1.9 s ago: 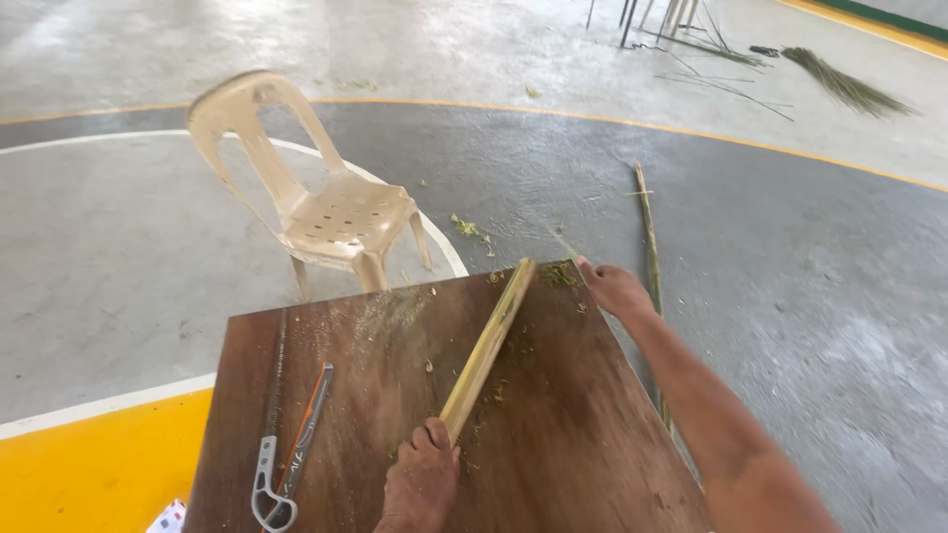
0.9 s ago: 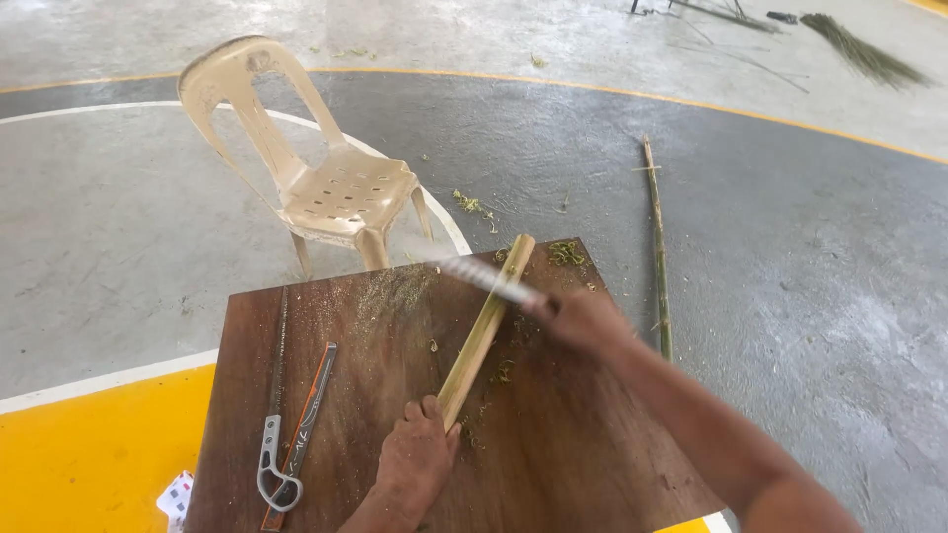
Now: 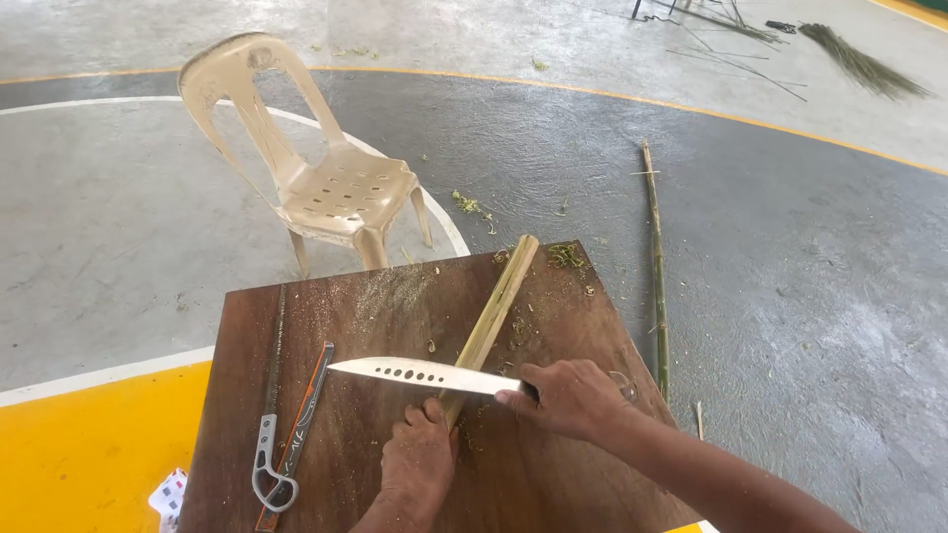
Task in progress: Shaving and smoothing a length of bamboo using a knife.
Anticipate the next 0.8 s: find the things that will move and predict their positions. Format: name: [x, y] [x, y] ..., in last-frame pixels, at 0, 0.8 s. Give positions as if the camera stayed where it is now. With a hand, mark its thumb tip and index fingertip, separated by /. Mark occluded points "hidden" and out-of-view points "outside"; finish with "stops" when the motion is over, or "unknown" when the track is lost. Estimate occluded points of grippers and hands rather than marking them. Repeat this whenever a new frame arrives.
large knife with perforated blade and wooden handle: [474, 381] [493, 318]
right hand: [505, 390]/[534, 386] [527, 324]/[547, 330]

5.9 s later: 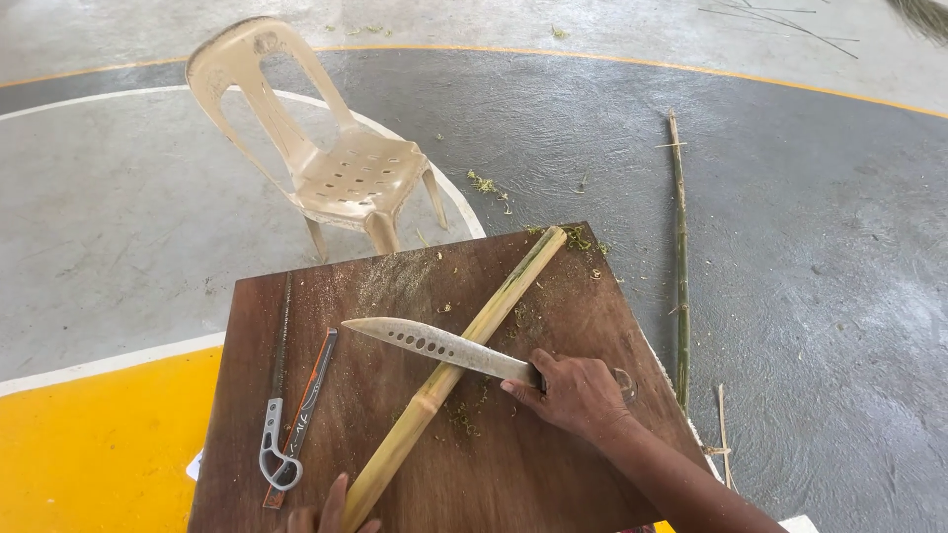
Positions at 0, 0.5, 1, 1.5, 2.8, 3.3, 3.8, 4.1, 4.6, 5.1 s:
large knife with perforated blade and wooden handle: [486, 360] [481, 337] [520, 285] [535, 245] [490, 344] [490, 344] [490, 344] [490, 344] [492, 363] [485, 354]
pale shaved bamboo length: [444, 378] [452, 367] [458, 366] [451, 364] [425, 399] [425, 391] [428, 387] [431, 393] stops
left hand: [371, 520]/[342, 475] [420, 437]/[387, 424] [424, 440]/[394, 433] [423, 431]/[393, 429] [412, 442]/[378, 427] [411, 437]/[378, 423] [414, 437]/[379, 418] [412, 448]/[378, 427] [418, 451]/[387, 441] [425, 446]/[392, 438]
right hand: [506, 387]/[541, 364] [505, 359]/[530, 357] [534, 300]/[548, 296] [553, 268]/[573, 281] outside/[521, 436] [220, 413]/[289, 301] unknown

